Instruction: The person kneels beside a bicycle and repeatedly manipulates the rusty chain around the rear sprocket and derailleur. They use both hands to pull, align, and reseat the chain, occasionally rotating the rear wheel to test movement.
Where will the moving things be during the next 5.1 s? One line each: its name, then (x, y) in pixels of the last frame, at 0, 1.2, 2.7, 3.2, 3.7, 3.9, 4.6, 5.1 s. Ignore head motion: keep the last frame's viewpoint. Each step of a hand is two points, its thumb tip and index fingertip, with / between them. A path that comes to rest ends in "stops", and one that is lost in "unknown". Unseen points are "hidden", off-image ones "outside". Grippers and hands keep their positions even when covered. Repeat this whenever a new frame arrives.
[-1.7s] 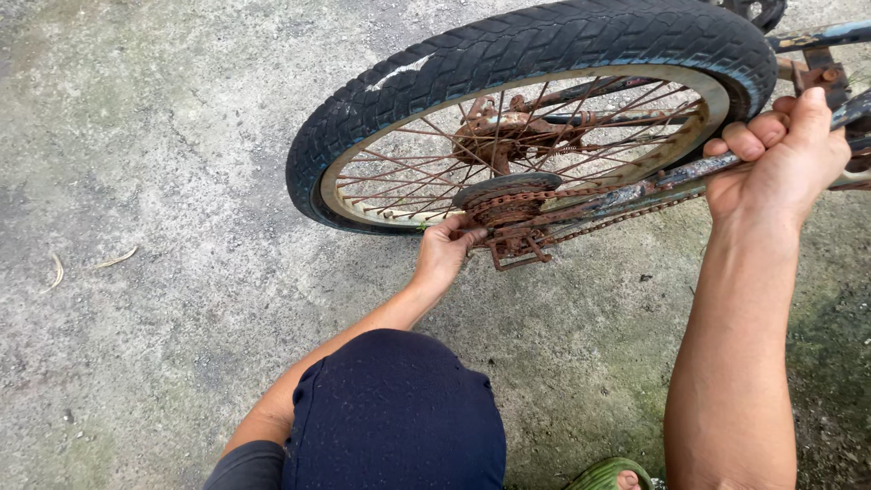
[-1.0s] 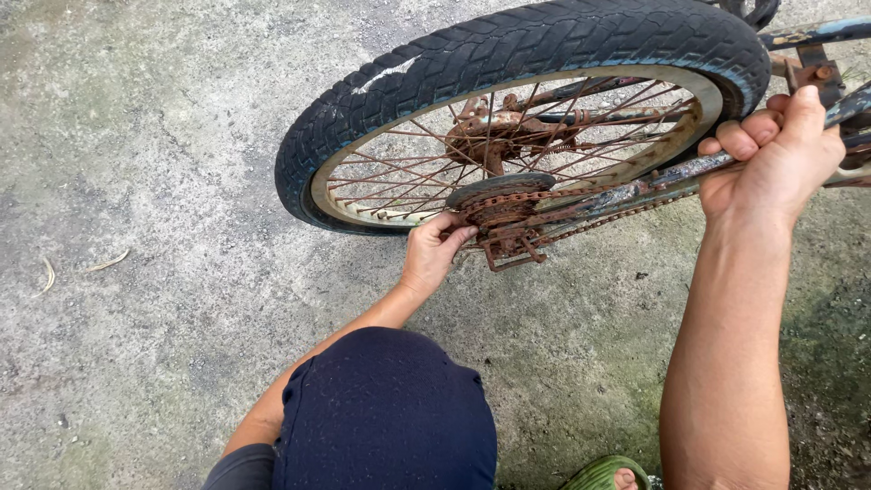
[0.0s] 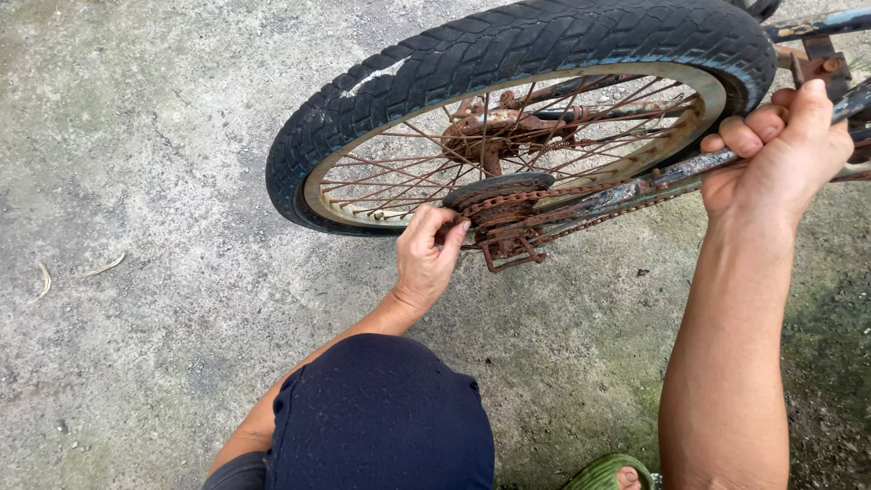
left hand: (466, 224)/(455, 224) (467, 211)/(453, 206) (460, 217)/(447, 218) (486, 224)/(469, 206) (492, 211)/(474, 207) (491, 203)/(471, 202) (489, 206)/(467, 204) (467, 225)/(446, 209)

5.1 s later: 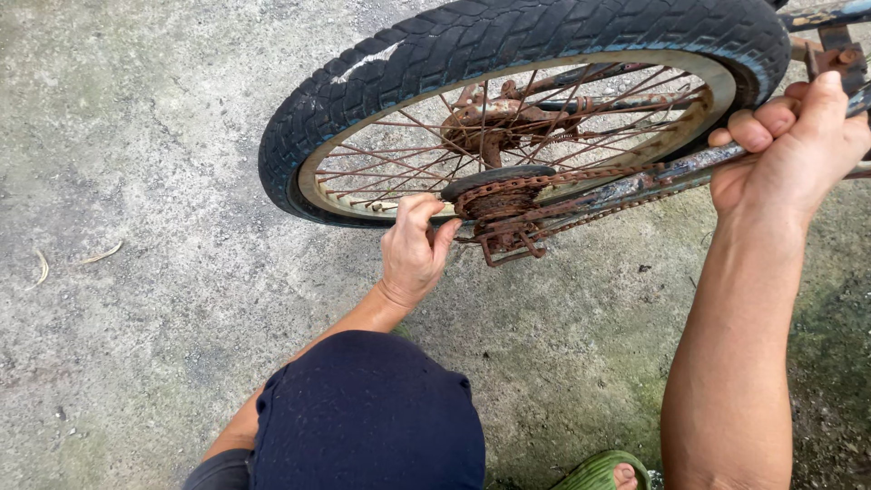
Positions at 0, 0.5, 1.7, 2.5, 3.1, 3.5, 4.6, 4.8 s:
left hand: (462, 218)/(440, 201) (464, 208)/(448, 199) (462, 213)/(440, 207) (461, 211)/(447, 216) (472, 218)/(444, 204) (471, 207)/(452, 207) (461, 216)/(440, 218) (462, 224)/(446, 224)
right hand: (833, 87)/(802, 97) (835, 90)/(795, 107) (833, 90)/(803, 104) (843, 101)/(801, 117) (845, 111)/(806, 120) (851, 111)/(805, 130) (843, 101)/(800, 115) (846, 104)/(804, 117)

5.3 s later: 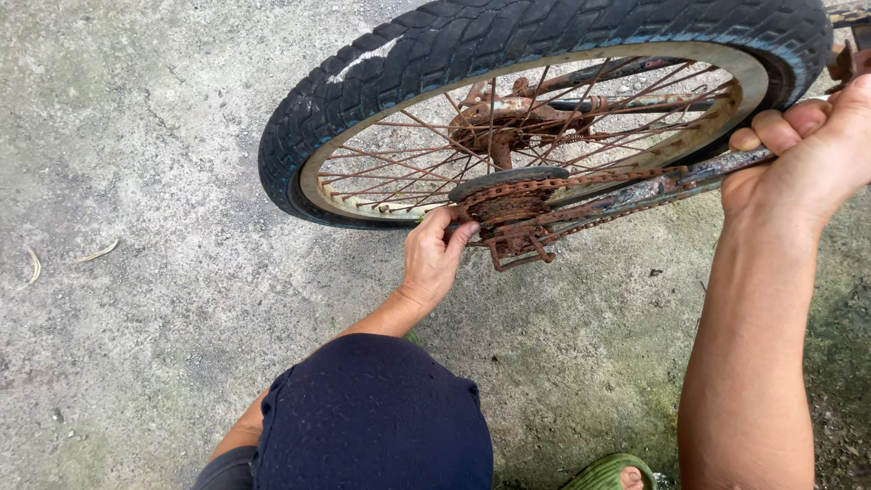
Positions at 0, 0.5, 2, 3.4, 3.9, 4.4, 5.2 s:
rusty blue bicycle: (607, 124) (607, 121) (614, 123) (616, 125) (635, 122) (640, 129) (637, 131)
rusty bicycle chain: (536, 184) (537, 182) (543, 168) stops
left hand: (475, 223)/(460, 220) (476, 217)/(467, 209) (473, 239)/(479, 223) (474, 235)/(481, 219) (468, 237)/(479, 217) (464, 239)/(479, 222) (461, 233)/(470, 229)
right hand: outside/(834, 111) outside/(830, 112) (862, 66)/(852, 61) (862, 73)/(844, 78) (859, 72)/(846, 72) (864, 69)/(854, 71) (857, 73)/(850, 73)

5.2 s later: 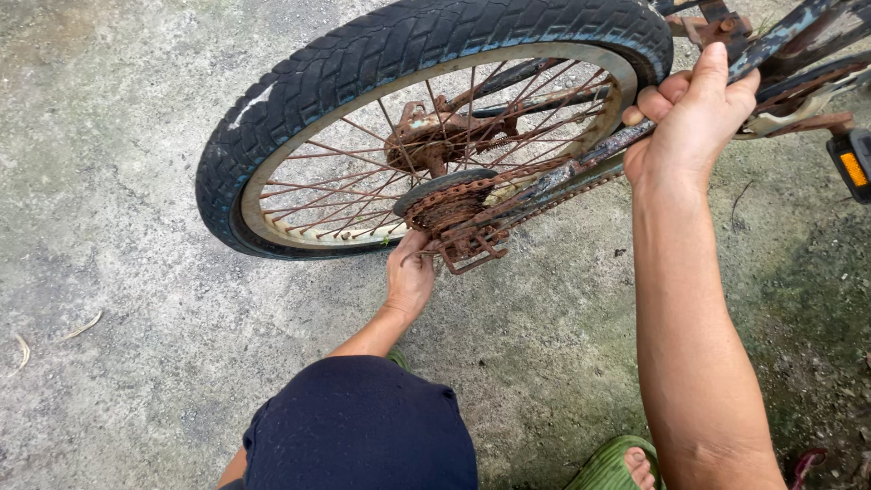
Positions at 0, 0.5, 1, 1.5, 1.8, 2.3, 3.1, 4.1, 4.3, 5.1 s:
rusty blue bicycle: (555, 132) (559, 132) (584, 109) (625, 105) (646, 109) (660, 97) (646, 98) stops
rusty bicycle chain: (490, 181) (489, 182) (636, 198) (636, 198) (636, 198) (672, 164) (668, 143) (695, 126) (685, 127) (693, 125)
left hand: (425, 252)/(433, 246) (442, 266)/(439, 260) (559, 241)/(564, 188) (650, 136)/(627, 134) (680, 123)/(642, 130) (687, 112)/(644, 121) (666, 127)/(636, 136) (647, 127)/(631, 144) stops
right hand: (722, 52)/(719, 52) (716, 46)/(714, 51) (694, 49)/(702, 46) (682, 87)/(653, 123) (658, 192)/(649, 199) (665, 143)/(652, 144) (639, 145)/(637, 146) (693, 121)/(668, 140) (685, 116)/(675, 150) (688, 115)/(658, 132)

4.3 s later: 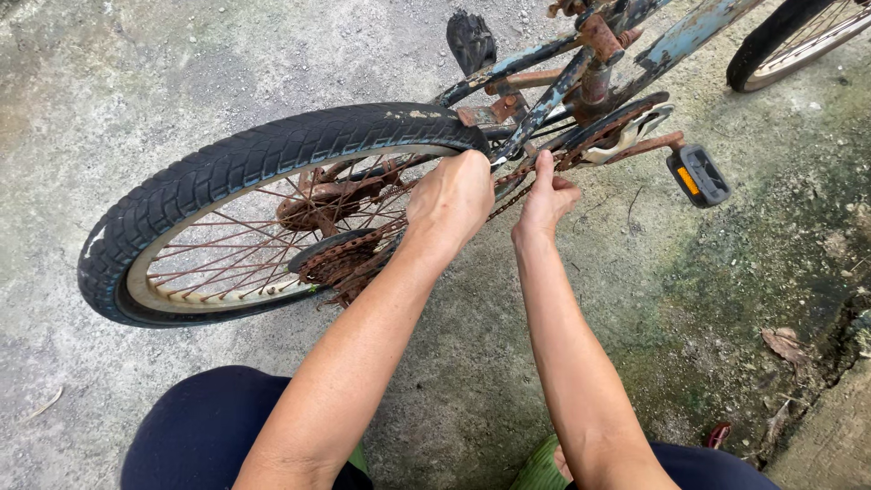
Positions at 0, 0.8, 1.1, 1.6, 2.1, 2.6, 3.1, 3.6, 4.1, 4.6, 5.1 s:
rusty bicycle chain: (512, 180) (515, 178) (513, 179) (515, 179) (509, 196) (510, 204) (522, 181) (522, 173) stops
right hand: (546, 152)/(553, 177) (546, 153)/(531, 165) (545, 153)/(531, 163) (557, 164)/(529, 171) (531, 184)/(525, 181) (527, 190)/(526, 186) (555, 179)/(572, 156) (568, 164)/(568, 152) (556, 159)/(566, 147) (718, 100)/(709, 102) (667, 105)/(662, 87)

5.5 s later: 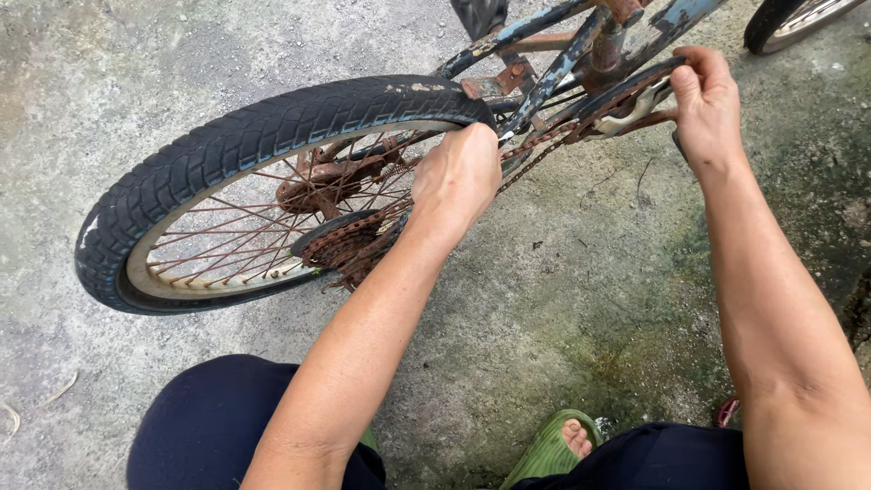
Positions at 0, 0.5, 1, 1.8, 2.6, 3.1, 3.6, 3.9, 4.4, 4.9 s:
rusty bicycle chain: (531, 146) (531, 145) (532, 145) (534, 148) (530, 147) (526, 156) (518, 176) (523, 180) (530, 148) (526, 163)
left hand: (479, 157)/(476, 166) (480, 158)/(478, 170) (479, 159)/(477, 170) (498, 158)/(482, 158) (510, 159)/(488, 174) stops
right hand: (674, 66)/(677, 52) (668, 71)/(673, 59) (668, 77)/(674, 61) (566, 139)/(590, 113) (559, 130)/(566, 126) (535, 165)/(541, 156) (532, 160)/(531, 154) (537, 157)/(537, 154) (527, 140)/(520, 140) (537, 149)/(527, 145)

